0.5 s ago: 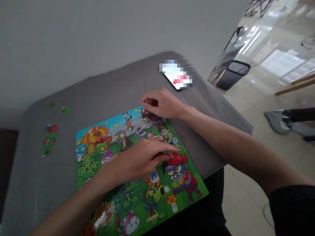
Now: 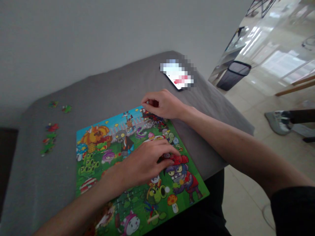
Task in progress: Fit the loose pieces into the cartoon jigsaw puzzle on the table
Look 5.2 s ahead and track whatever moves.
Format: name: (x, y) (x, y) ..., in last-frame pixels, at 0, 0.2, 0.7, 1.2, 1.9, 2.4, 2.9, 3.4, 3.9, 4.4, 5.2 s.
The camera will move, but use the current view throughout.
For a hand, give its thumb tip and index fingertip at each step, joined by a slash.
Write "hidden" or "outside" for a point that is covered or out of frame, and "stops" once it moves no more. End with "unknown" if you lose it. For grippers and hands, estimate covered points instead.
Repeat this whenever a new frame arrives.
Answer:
red jigsaw piece: (52, 127) (52, 127) (52, 127) (52, 127) (78, 120) (148, 138) (161, 143) (173, 152) (179, 160) (173, 160) (173, 163)
left hand: (175, 161)/(180, 158) (174, 164)/(178, 147) (180, 181)/(177, 149) (85, 123)/(89, 114) (74, 123)/(80, 121) (136, 150)/(141, 139) (132, 151)/(141, 135) (127, 146)/(137, 133) (124, 147)/(134, 134) (124, 146)/(134, 134) (41, 145)/(44, 142)
right hand: (143, 106)/(144, 108) (143, 106)/(143, 109) (144, 106)/(143, 108) (143, 114)/(141, 112) (133, 118)/(133, 110) (154, 143)/(148, 147) (165, 146)/(153, 148) (176, 162)/(167, 157) (184, 166)/(179, 165) (183, 166)/(172, 158) (183, 160)/(180, 161)

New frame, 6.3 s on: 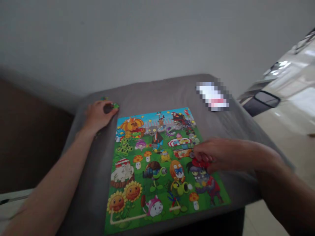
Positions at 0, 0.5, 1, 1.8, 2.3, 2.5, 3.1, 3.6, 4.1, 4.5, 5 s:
green jigsaw piece with red patch: (104, 121) (106, 119) (106, 119) (106, 119) (106, 119) (106, 119) (109, 118) (166, 153) (169, 152) (179, 155) (175, 152)
green jigsaw piece with white patch: (115, 106) (150, 165) (159, 195) (149, 209) (144, 213) (142, 214) stops
left hand: (119, 109)/(114, 105) (145, 160)/(151, 161) (158, 196)/(160, 201) (150, 204)/(146, 204) (149, 210)/(151, 209) (147, 168)/(146, 168) (111, 120)/(111, 119) (164, 152)/(163, 150) (167, 148)/(164, 150) (119, 120)/(123, 119) (114, 119)/(116, 116)
right hand: (211, 169)/(205, 167) (205, 165)/(209, 159) (205, 162)/(211, 159) (204, 165)/(211, 160) (204, 166)/(209, 158) (203, 169)/(206, 165) (179, 141)/(180, 140) (174, 150)/(170, 142) (171, 155)/(166, 154) (176, 152)/(180, 150) (173, 153)/(171, 153)

